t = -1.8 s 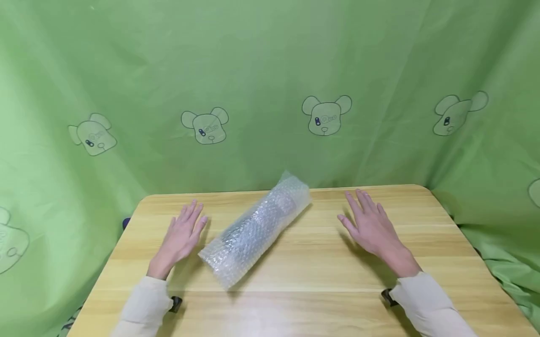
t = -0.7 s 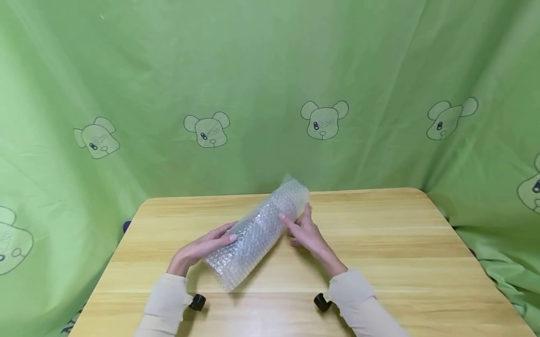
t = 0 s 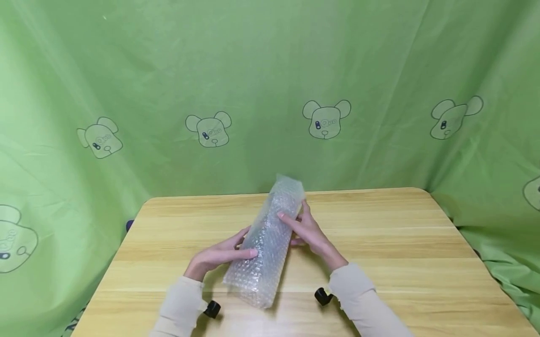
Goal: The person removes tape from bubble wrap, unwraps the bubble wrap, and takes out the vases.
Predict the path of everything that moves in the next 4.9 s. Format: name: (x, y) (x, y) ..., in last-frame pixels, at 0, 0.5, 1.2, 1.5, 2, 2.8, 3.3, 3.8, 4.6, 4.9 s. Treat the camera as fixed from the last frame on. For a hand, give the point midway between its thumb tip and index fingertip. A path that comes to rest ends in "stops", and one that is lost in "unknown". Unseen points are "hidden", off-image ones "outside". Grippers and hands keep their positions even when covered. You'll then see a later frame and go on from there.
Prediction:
clear bubble wrap sheet: (268, 242) (278, 244) (284, 243) stops
ribbed tinted glass vase: (268, 240) (277, 242) (282, 242) stops
left hand: (268, 236) (283, 238) (288, 227) stops
right hand: (305, 205) (304, 206) (307, 206) (306, 205) (288, 223) (282, 229) (283, 230) (285, 225) stops

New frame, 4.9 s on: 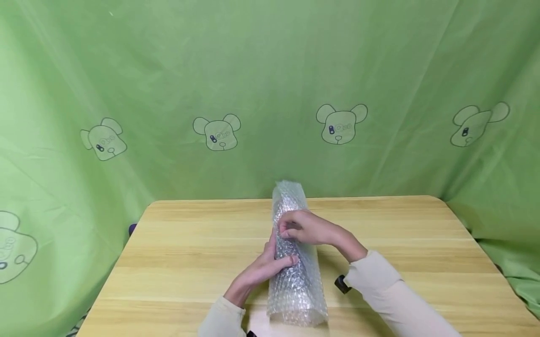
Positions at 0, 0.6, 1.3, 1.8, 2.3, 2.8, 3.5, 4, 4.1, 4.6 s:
clear bubble wrap sheet: (295, 254) (295, 254) (306, 255) (312, 255) stops
right hand: (296, 234) (309, 231) (349, 234) (367, 244) (370, 255) (366, 251) (349, 249) (347, 258) stops

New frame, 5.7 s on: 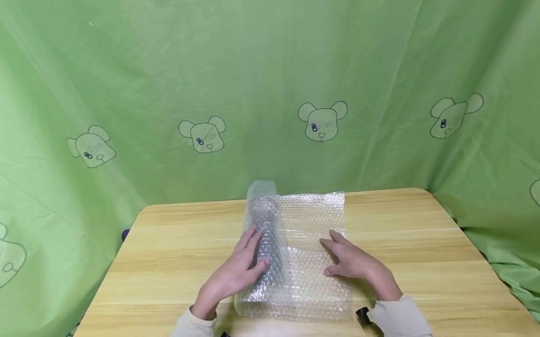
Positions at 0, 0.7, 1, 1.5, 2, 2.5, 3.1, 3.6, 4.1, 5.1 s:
clear bubble wrap sheet: (292, 253) (292, 253) (290, 253) (278, 254) (273, 253) stops
left hand: (277, 242) (282, 245) (271, 240) (233, 239) (212, 246) (228, 242) (251, 227) (249, 231) (249, 242) (250, 242)

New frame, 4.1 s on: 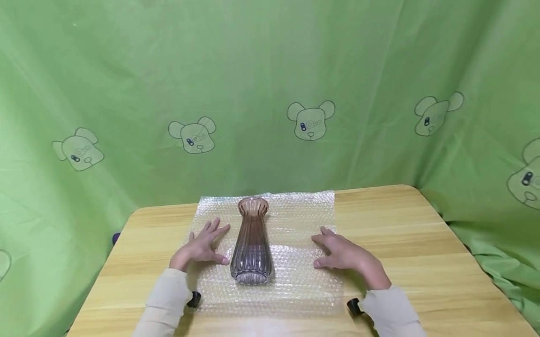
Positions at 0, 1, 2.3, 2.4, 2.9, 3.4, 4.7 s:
clear bubble wrap sheet: (262, 252) (262, 252) (259, 254) (260, 254) (266, 266) (271, 278) hidden
ribbed tinted glass vase: (252, 243) (252, 243) (268, 226) (270, 219) (277, 201) (275, 179) (270, 184)
left hand: (241, 241) (242, 242) (243, 246) (243, 246) (247, 257) (249, 270) unknown
right hand: (326, 249) (273, 217) (280, 202) (284, 195) (289, 177) (288, 164) (285, 170)

